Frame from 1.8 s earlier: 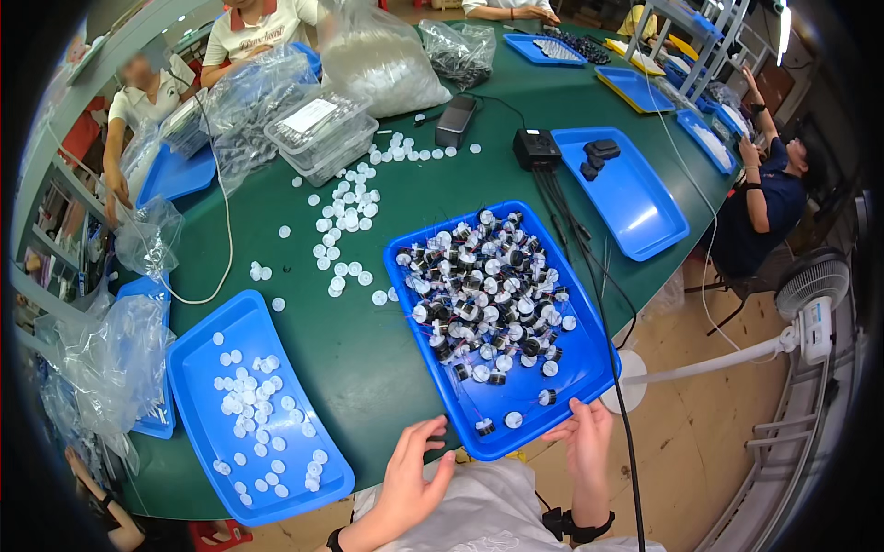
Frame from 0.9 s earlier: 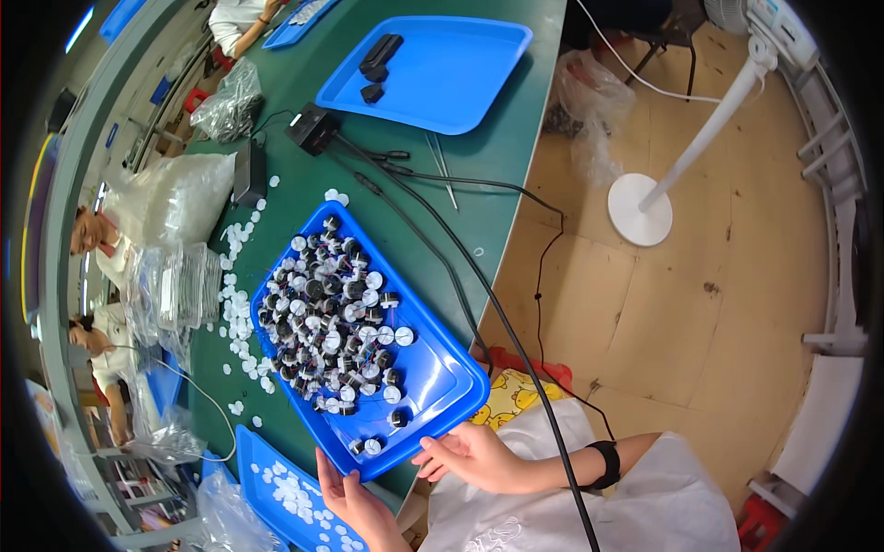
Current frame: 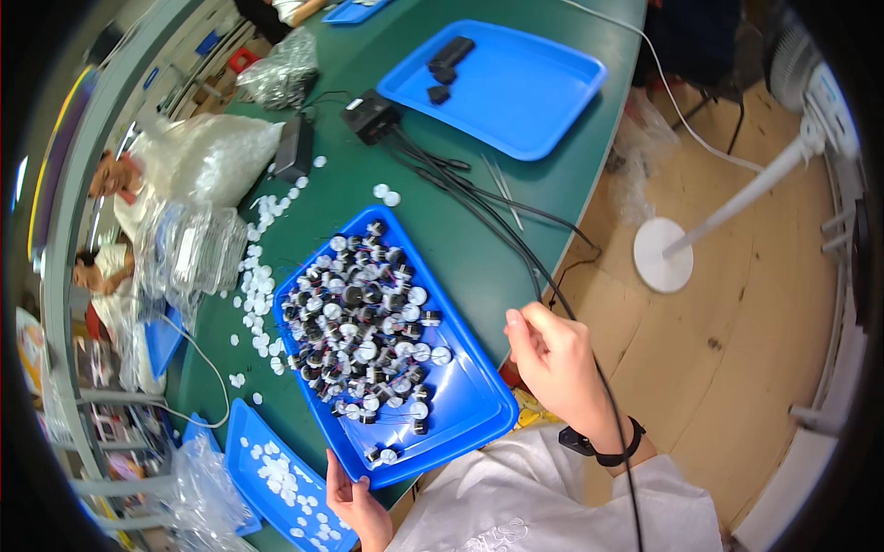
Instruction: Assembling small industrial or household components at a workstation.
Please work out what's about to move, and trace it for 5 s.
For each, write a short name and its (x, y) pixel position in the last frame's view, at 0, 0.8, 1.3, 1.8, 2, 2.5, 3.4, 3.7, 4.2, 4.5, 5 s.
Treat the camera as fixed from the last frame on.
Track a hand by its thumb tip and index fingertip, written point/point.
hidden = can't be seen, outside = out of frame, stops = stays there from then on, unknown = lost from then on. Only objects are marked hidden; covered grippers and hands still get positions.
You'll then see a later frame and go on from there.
blue tray of black and white assemblies: (389, 352) (382, 336) (387, 293) stops
stack of clear plastic boxes: (207, 248) (207, 248) (207, 248) (207, 248) (207, 248) (219, 236) (191, 321) (187, 366) (186, 373) stops
pair of white plastic gears: (387, 195) (416, 138) (305, 435) (255, 294) hidden hidden hidden hidden hidden hidden hidden
small handful of white gears: hidden hidden hidden hidden hidden hidden hidden (216, 282) (225, 285) (230, 303) (221, 418)
small handful of white gears: (238, 379) (238, 379) (238, 379) (238, 379) (238, 379) (238, 379) (238, 379) (238, 379) (238, 379) (238, 379) (242, 398)
left hand: (364, 482)/(330, 449) (395, 443)/(364, 416) (432, 423)/(406, 396) (433, 431)/(426, 407) (441, 430)/(433, 406) (443, 429)/(436, 405) (447, 428)/(443, 409) (446, 432)/(444, 415) (447, 433)/(443, 416) (442, 434)/(438, 418) (447, 432)/(444, 414)
right hand: (510, 323)/(521, 338) (421, 145)/(416, 129) (314, 442)/(303, 425) (262, 313)/(259, 284) (251, 223)/(258, 189) (244, 197)/(254, 208) (209, 272)/(215, 279) (203, 322)/(215, 336) (221, 289)/(222, 270) (233, 307)/(235, 294) (227, 417)/(235, 408)

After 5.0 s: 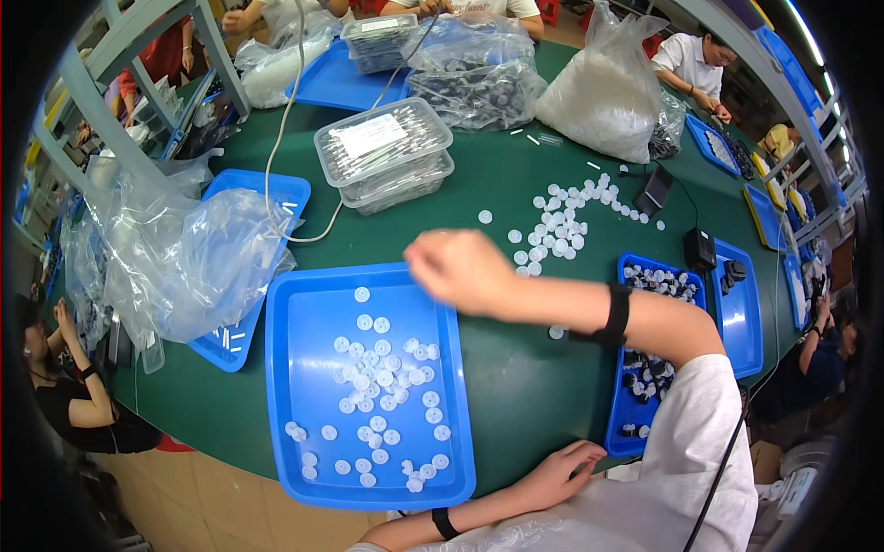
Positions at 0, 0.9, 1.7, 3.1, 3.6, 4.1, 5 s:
small handful of white gears: (436, 264) (415, 305) hidden hidden hidden hidden hidden
left hand: (588, 466)/(603, 453) (589, 465)/(601, 453) (591, 466)/(603, 454) (593, 478)/(605, 457) (618, 265)/(612, 266) (606, 199)/(602, 174) (579, 185)/(571, 158)
right hand: (413, 261)/(422, 261) (424, 277)/(418, 262) (492, 224)/(494, 205) (417, 310)/(418, 315) (649, 210)/(651, 199) (614, 172)/(619, 169) (644, 215)/(661, 219)

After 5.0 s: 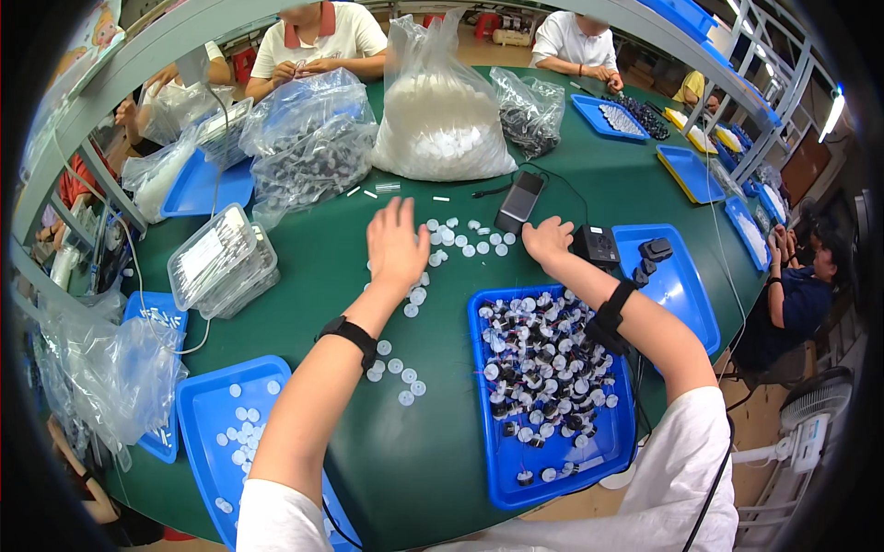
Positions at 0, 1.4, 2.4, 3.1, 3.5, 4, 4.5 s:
large handful of white gears: (412, 255) (341, 310) hidden hidden hidden hidden hidden
left hand: (423, 228)/(410, 202) (335, 286)/(345, 280) (439, 367)/(430, 347) (406, 405)/(412, 390) (273, 431)/(266, 417) (309, 406)/(300, 377) (398, 420)/(409, 404)
right hand: (526, 228)/(551, 224) (327, 304)/(334, 312) (536, 248)/(538, 236) (433, 300)/(437, 287) (411, 304)/(414, 289) (393, 371)/(397, 338) (444, 350)/(436, 325)

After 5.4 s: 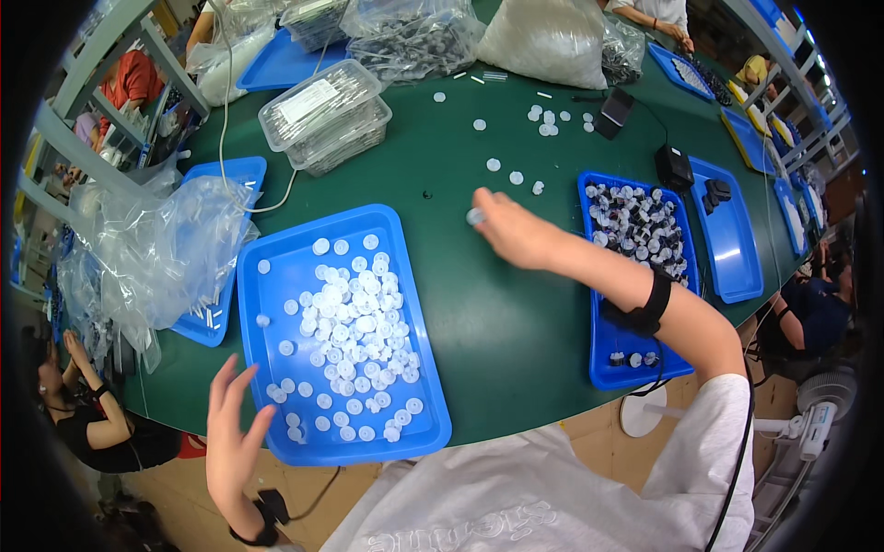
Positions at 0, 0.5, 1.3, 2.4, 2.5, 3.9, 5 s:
left hand: (266, 410)/(250, 372) (260, 430)/(243, 414) (252, 447)/(250, 420) (253, 444)/(252, 418) unknown
right hand: (480, 223)/(484, 211) (504, 142)/(515, 129) (549, 109)/(560, 111) (419, 207)/(432, 190) (445, 188)/(462, 171) (534, 128)/(559, 130) (441, 154)/(450, 147)

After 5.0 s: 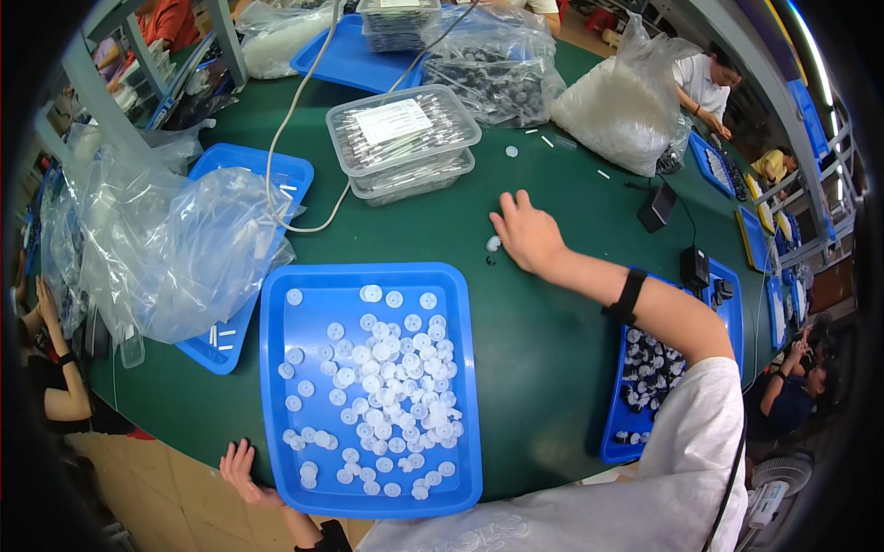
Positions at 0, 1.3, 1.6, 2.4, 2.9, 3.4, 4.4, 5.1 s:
white plastic gear: (511, 152) (511, 152) (511, 152) (509, 147) (430, 305) hidden hidden hidden
right hand: (505, 212)/(514, 206) (494, 270)/(496, 257) (458, 305)/(442, 294) (513, 155)/(507, 143) (441, 305)/(435, 293) (601, 178)/(603, 173) (540, 136)/(533, 130) (446, 179)/(434, 167)

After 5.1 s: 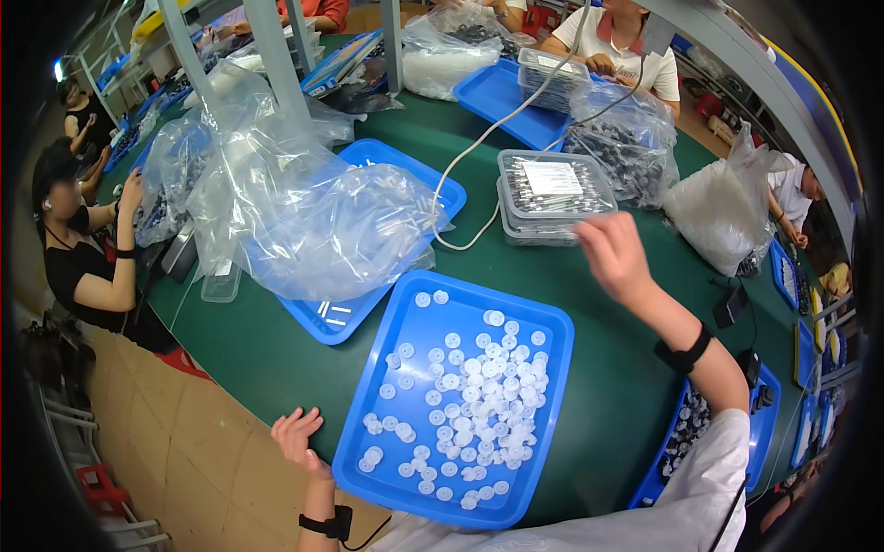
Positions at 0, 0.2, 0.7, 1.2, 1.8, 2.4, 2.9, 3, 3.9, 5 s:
blue tray of white pins: (366, 237) (366, 237) (366, 237) (366, 237) (366, 237) (366, 237) (403, 203) (416, 191) stops
large crumpled clear plastic bag: (318, 214) (318, 214) (318, 214) (318, 214) (318, 214) (318, 214) (328, 185) (335, 173) (327, 173) (327, 173)
white plastic gear: hidden hidden hidden hidden hidden hidden hidden (267, 239) (276, 237) outside
left hand: (310, 447)/(319, 424) (311, 444)/(320, 420) (310, 448)/(319, 422) (310, 446)/(318, 420) (312, 449)/(322, 422) (294, 382)/(297, 370) (352, 243)/(357, 231) (371, 226)/(376, 215) (290, 250)/(296, 232) (430, 549)/(413, 515)
right hand: (584, 241)/(581, 228) (429, 141)/(433, 131) (510, 267)/(513, 268) (671, 232)/(669, 218) (516, 265)/(528, 258) (477, 270)/(494, 270) (563, 506)/(572, 506) (566, 517)/(574, 517) (530, 492)/(539, 495) (526, 492)/(537, 493)

